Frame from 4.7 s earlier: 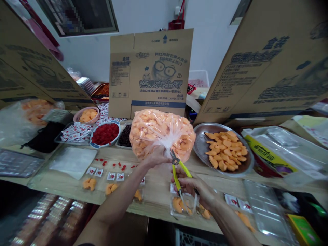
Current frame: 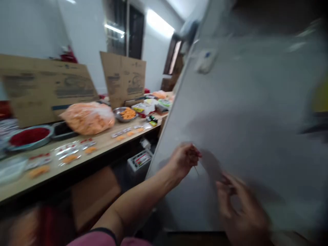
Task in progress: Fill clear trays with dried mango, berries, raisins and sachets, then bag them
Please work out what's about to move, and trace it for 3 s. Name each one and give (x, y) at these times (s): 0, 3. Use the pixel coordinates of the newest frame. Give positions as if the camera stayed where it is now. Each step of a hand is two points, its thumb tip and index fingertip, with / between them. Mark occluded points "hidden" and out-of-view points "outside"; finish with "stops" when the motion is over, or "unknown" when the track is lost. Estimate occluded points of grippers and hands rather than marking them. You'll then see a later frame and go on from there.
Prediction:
left hand: (193, 146)/(194, 150) (69, 153)/(68, 157)

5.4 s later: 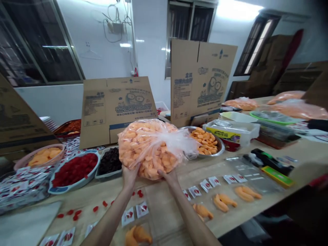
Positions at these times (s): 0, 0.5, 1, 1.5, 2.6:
large clear bag of dried mango: hidden (153, 144) (153, 148) (145, 154) (145, 154)

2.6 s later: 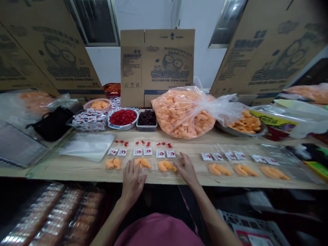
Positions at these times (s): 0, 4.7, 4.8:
left hand: (143, 173)/(140, 163) (190, 160)/(194, 159) (192, 161)/(195, 160)
right hand: (174, 162)/(178, 153) (226, 144)/(224, 144) (223, 144)/(221, 145)

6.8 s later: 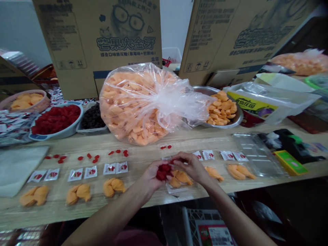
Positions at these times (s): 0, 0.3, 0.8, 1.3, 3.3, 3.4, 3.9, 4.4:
handful of red berries: (164, 172) (164, 164) (167, 161) (167, 159) (188, 158) (188, 158) (199, 163) hidden
left hand: (168, 163)/(171, 163) (166, 156)/(169, 155) (166, 153)/(170, 150) (167, 149)/(175, 148) (187, 150)/(194, 152) (188, 151)/(194, 151) (202, 155)/(205, 155) unknown
right hand: (175, 159)/(171, 161) (180, 144)/(177, 146) (179, 161)/(179, 159) (182, 148)/(178, 150) (201, 141)/(196, 142) (201, 142)/(196, 144) (204, 159)/(201, 158) (209, 157)/(207, 155)

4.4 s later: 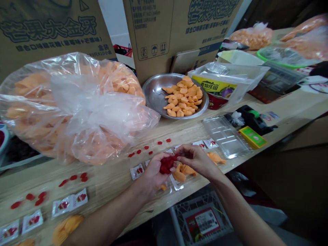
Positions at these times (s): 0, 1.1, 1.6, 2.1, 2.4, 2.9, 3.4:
handful of red berries: hidden (164, 162) (169, 161) (176, 164) (177, 157) (170, 160) (170, 160)
red dried berry: hidden hidden hidden hidden (189, 137) (186, 131) (191, 129)
right hand: (176, 158)/(175, 156) (175, 139)/(175, 140) (180, 155)/(178, 151) (187, 159)/(183, 157) (190, 137)/(189, 136) (190, 132)/(187, 134) (192, 130)/(189, 131)

